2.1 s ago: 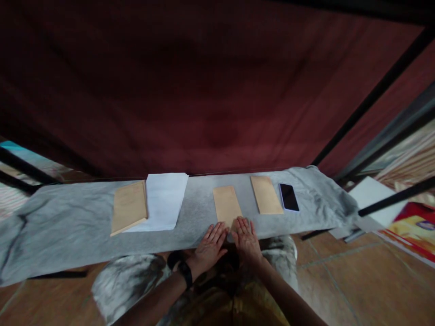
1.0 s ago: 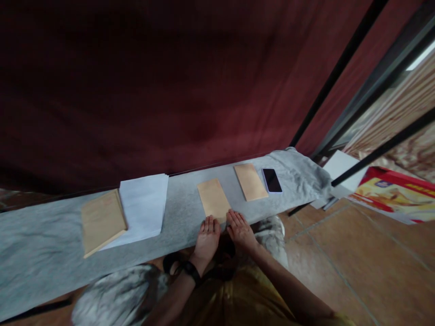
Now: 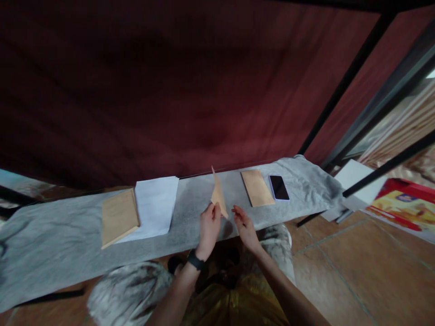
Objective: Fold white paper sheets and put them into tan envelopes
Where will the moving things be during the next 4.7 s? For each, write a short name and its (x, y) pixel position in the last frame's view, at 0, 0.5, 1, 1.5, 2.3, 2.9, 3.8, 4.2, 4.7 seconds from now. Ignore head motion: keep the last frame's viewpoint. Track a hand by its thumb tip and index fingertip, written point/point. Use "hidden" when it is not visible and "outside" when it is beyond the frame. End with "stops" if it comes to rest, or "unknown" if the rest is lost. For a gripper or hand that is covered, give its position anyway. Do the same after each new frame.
tan envelope: (218, 195) (220, 203) (219, 203) (221, 203) (219, 204) (219, 204) (219, 205) (231, 200) (224, 209)
left hand: (219, 207)/(221, 211) (220, 221)/(219, 225) (231, 217)/(231, 208) (234, 198)/(232, 190) (222, 225)/(221, 213) (215, 224)/(212, 212) (213, 222)/(211, 211) (221, 213)/(220, 209) (226, 223)/(223, 213)
right hand: (236, 217)/(233, 207) (229, 227)/(224, 217) (229, 230)/(225, 222) (229, 230)/(225, 218) (230, 231)/(225, 220) (230, 238)/(225, 225) (231, 234)/(227, 223) (238, 217)/(234, 215) (236, 223)/(237, 229)

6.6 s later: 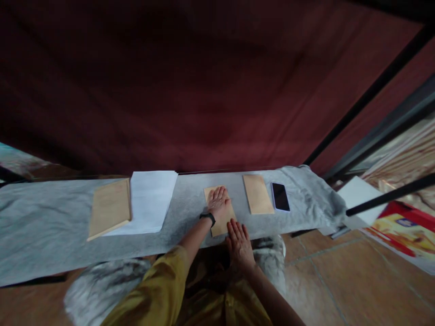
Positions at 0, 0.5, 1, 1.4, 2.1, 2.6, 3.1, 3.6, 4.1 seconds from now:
left hand: (229, 201)/(228, 191) (230, 210)/(230, 199) (226, 233)/(230, 221) (214, 235)/(224, 227) (221, 245)/(229, 231) (223, 246)/(228, 232) (212, 251)/(217, 234) (231, 216)/(229, 203) (229, 224)/(230, 211)
right hand: (229, 238)/(228, 224) (229, 238)/(228, 224) (232, 238)/(229, 225) (234, 235)/(229, 224) (221, 203)/(223, 193) (225, 229)/(226, 215) (232, 246)/(232, 229) (233, 245)/(232, 229) (237, 246)/(232, 229)

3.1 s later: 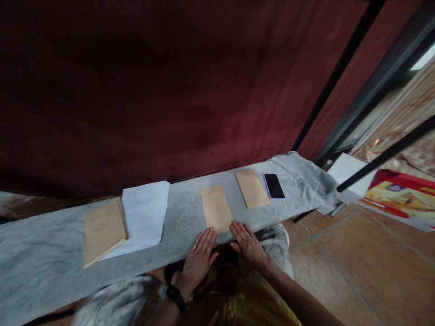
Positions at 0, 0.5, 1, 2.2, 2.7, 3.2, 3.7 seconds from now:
tan envelope: (216, 208) (216, 207) (217, 207) (201, 206) (210, 211) stops
left hand: (215, 252)/(217, 235) (228, 215)/(224, 202) (228, 223)/(227, 210) (195, 227)/(191, 234) (204, 235)/(211, 242) (218, 239)/(218, 226) (210, 236)/(217, 225)
right hand: (233, 243)/(230, 227) (235, 243)/(230, 227) (238, 243)/(230, 227) (240, 233)/(232, 227) (221, 237)/(215, 226) (218, 219)/(214, 210) (214, 205)/(213, 196)

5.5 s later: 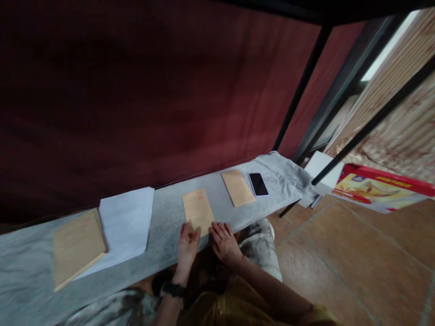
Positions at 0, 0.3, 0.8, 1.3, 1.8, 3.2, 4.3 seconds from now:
tan envelope: (198, 212) (199, 208) (217, 205) (234, 186) (239, 188) stops
right hand: (213, 245)/(209, 230) (214, 236)/(209, 224) (231, 219)/(233, 222) (241, 202)/(245, 207) (244, 200)/(249, 205) (242, 202)/(243, 209) (230, 204)/(234, 193)

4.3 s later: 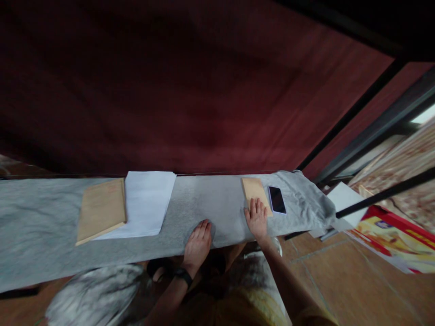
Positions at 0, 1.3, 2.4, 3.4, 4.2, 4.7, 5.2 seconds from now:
white paper sheet: (144, 203) (153, 207) (211, 207) stops
left hand: (207, 235)/(212, 225) (175, 231)/(178, 224) (209, 234)/(204, 221) (219, 223)/(217, 212) (201, 217)/(198, 204) stops
right hand: (248, 211)/(254, 200) (236, 228)/(234, 216) (231, 215)/(230, 211) (221, 224)/(221, 211) (204, 220)/(207, 208) (224, 211)/(230, 199) (210, 189)/(213, 182)

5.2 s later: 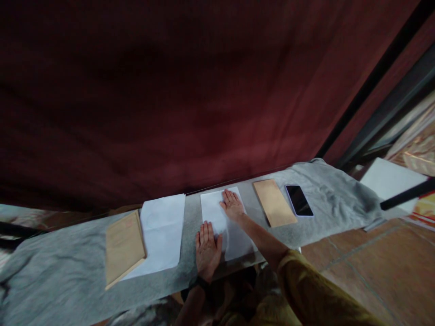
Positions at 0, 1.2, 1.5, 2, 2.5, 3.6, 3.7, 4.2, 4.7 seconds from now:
left hand: (218, 238)/(210, 224) (232, 211)/(228, 201) (227, 203)/(222, 194) (207, 206)/(201, 198) (227, 235)/(222, 222) (214, 247)/(206, 234) (218, 248)/(209, 234) (227, 254)/(221, 238) (225, 248)/(219, 234)
right hand: (221, 203)/(223, 194) (230, 224)/(230, 210) (228, 221)/(229, 208) (228, 220)/(229, 208) (228, 221)/(229, 208) (245, 246)/(243, 231) (246, 246)/(244, 231) (246, 247)/(244, 231) (230, 238)/(226, 225)

